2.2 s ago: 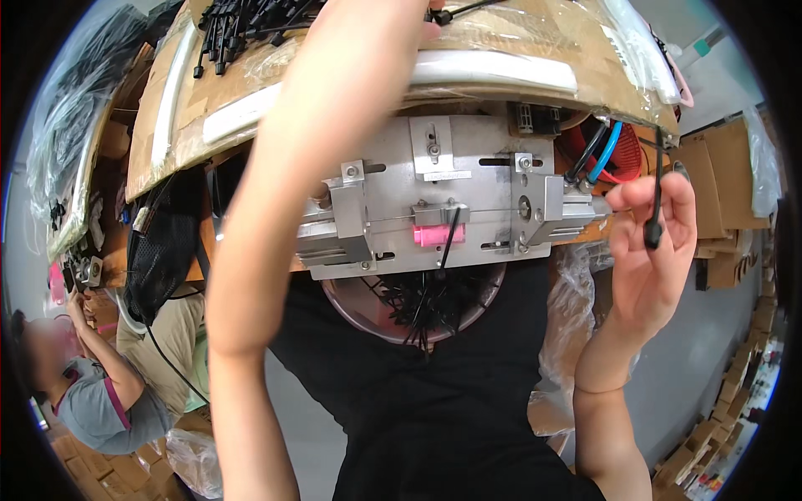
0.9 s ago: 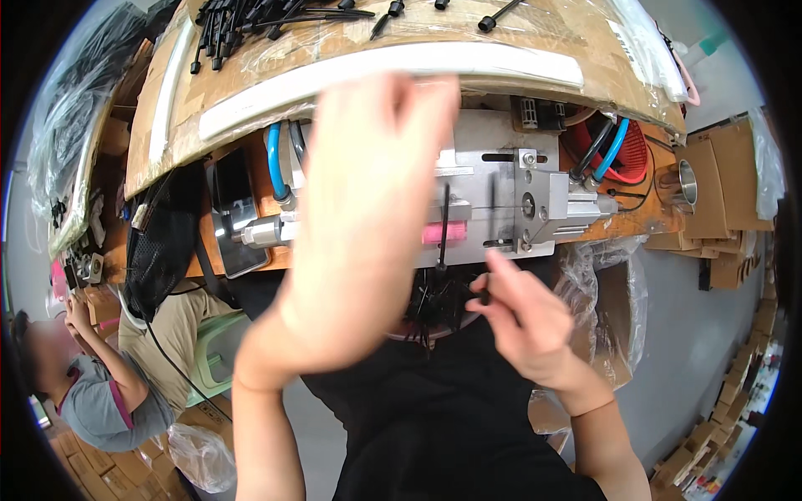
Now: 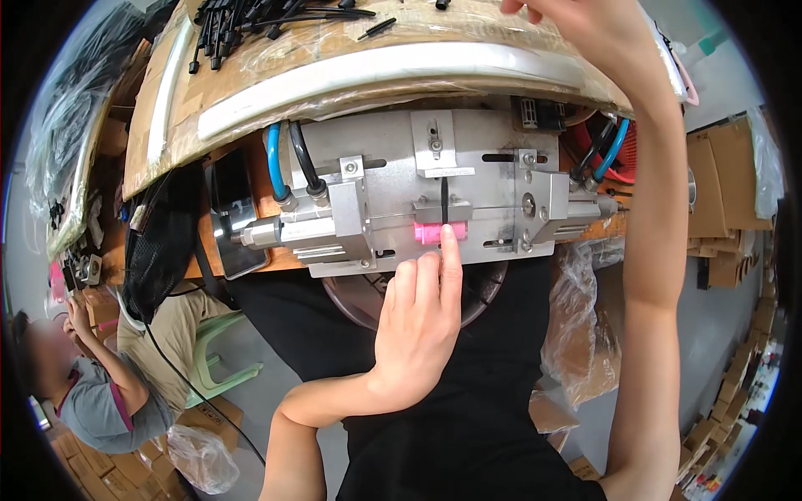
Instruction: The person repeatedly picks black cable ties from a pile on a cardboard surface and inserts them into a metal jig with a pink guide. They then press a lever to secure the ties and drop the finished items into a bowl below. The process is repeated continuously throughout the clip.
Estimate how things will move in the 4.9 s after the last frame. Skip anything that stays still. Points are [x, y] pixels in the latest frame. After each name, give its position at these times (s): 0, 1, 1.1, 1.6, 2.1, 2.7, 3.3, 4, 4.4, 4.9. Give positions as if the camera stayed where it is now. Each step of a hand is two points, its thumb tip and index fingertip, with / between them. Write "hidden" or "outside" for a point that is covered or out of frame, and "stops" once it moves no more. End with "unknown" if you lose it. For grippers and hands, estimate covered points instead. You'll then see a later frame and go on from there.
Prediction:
black cable tie: hidden [415, 188] [433, 228] [436, 215] hidden hidden hidden hidden hidden hidden
black cable tie: hidden hidden hidden hidden [314, 52] [314, 38] [440, 222] hidden hidden hidden
black cable tie: hidden hidden hidden hidden [391, 4] outside [673, 44] [440, 232] [436, 248] hidden
black cable tie: hidden hidden hidden hidden hidden hidden [316, 36] [323, 29] [390, 209] [444, 220]
left hand: [430, 290]/[446, 227] [408, 283]/[418, 215] [422, 297]/[435, 241] [410, 285]/[450, 208] [272, 56]/[277, 40] [253, 84]/[262, 64] [426, 289]/[439, 230] [275, 71]/[289, 58] [386, 289]/[394, 221] [436, 284]/[446, 224]
right hand: [521, 7]/outside [460, 288]/[478, 232] [486, 282]/[507, 226] [537, 210]/[546, 167] [397, 4]/outside unknown

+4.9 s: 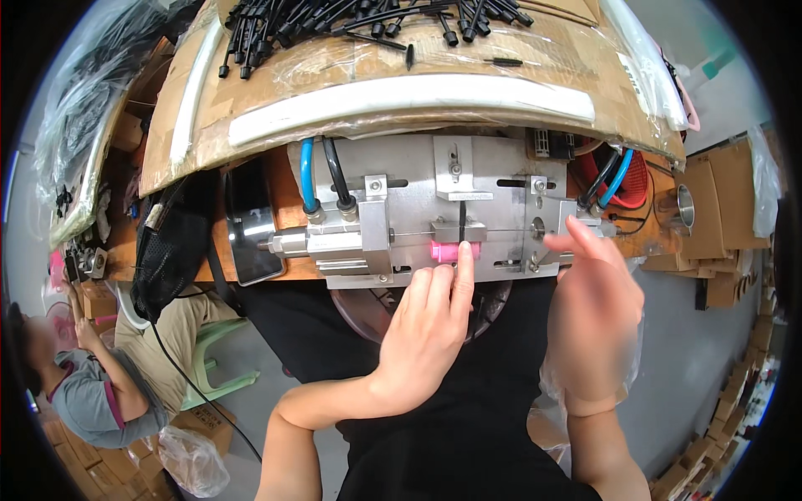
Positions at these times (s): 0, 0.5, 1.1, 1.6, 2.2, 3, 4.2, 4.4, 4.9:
black cable tie: hidden [388, 31] [460, 240] [459, 263] hidden hidden hidden hidden hidden
black cable tie: hidden [480, 43] [672, 45] [484, 256] hidden hidden hidden hidden hidden
black cable tie: hidden hidden [337, 67] [348, 63] [445, 244] [462, 247] hidden hidden hidden
black cable tie: hidden hidden hidden hidden hidden [413, 19] [463, 242] [460, 243] hidden
black cable tie: hidden hidden hidden hidden hidden outside [693, 57] [638, 155] [463, 246]
black cable tie: hidden hidden hidden hidden hidden hidden [423, 27] [423, 27] [421, 48]
left hand: [451, 299]/[467, 243] [342, 49]/[355, 20] [462, 300]/[466, 244] [310, 68]/[311, 62] [434, 313]/[449, 256] [393, 38]/[402, 23] [445, 303]/[468, 248] [447, 304]/[465, 251] [421, 60]/[422, 46]
right hand: [541, 269]/[566, 217] [498, 42]/[488, 35] [713, 93]/[682, 54] [468, 310]/[482, 264] [480, 313]/[506, 247] [466, 13]/[482, 6] [715, 109]/[698, 62] [611, 231]/[628, 206] [459, 297]/[465, 249]

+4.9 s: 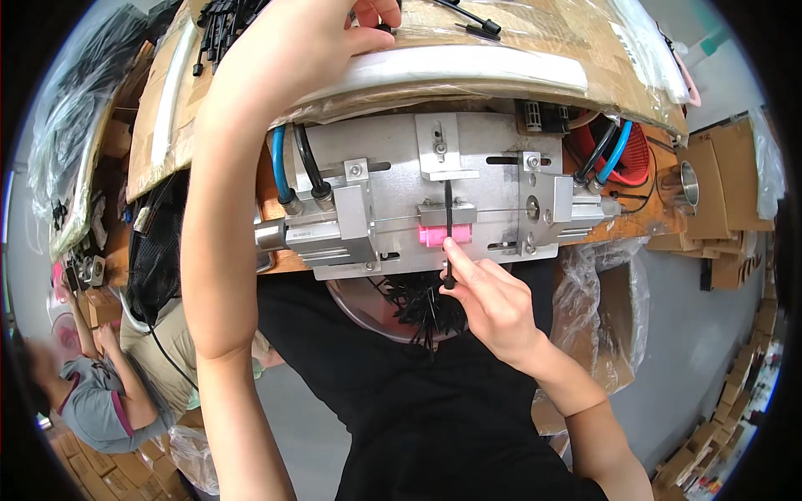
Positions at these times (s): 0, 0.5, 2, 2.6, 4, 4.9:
black cable tie: [385, 25] [372, 68] hidden hidden hidden hidden
black cable tie: [456, 10] [449, 4] [443, 269] hidden hidden hidden
black cable tie: hidden hidden [354, 26] [446, 227] hidden hidden
black cable tie: hidden hidden hidden [304, 32] [452, 223] hidden
left hand: [386, 37]/[388, 23] [355, 158]/[374, 126] [318, 68]/[327, 43] [429, 294]/[447, 235] [438, 288]/[454, 228] [376, 211]/[393, 137]
right hand: [450, 284]/[449, 234] [493, 7]/outside [523, 110]/[531, 69] outside outside [503, 164]/[498, 123]

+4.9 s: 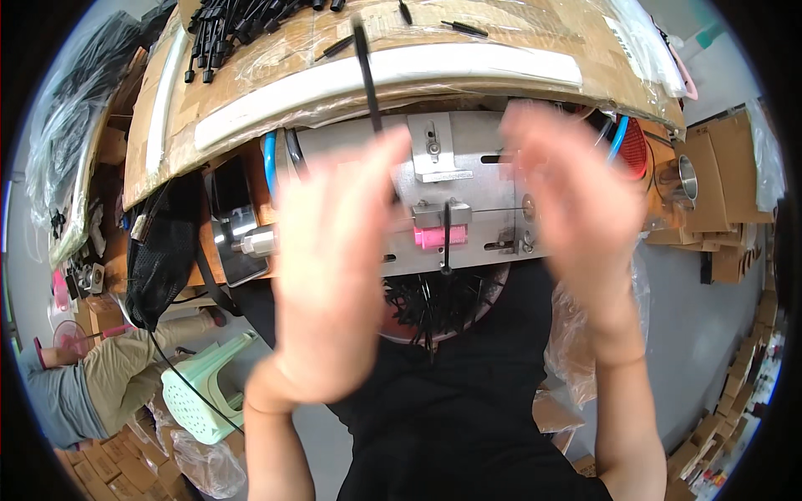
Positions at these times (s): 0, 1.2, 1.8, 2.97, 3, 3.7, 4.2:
black cable tie: [373, 106] [452, 234] hidden hidden hidden hidden hidden
black cable tie: hidden outside [447, 228] hidden hidden hidden hidden
black cable tie: hidden outside [664, 17] hidden hidden hidden hidden
black cable tie: hidden hidden [320, 47] [440, 231] [446, 233] [451, 219] [456, 265]
left hand: [381, 212]/[400, 136] outside [431, 298]/[449, 238] [419, 296]/[431, 236] [433, 301]/[446, 247] [446, 292]/[451, 227] [338, 18]/[338, 3]
right hand: [511, 164]/[506, 122] outside unknown

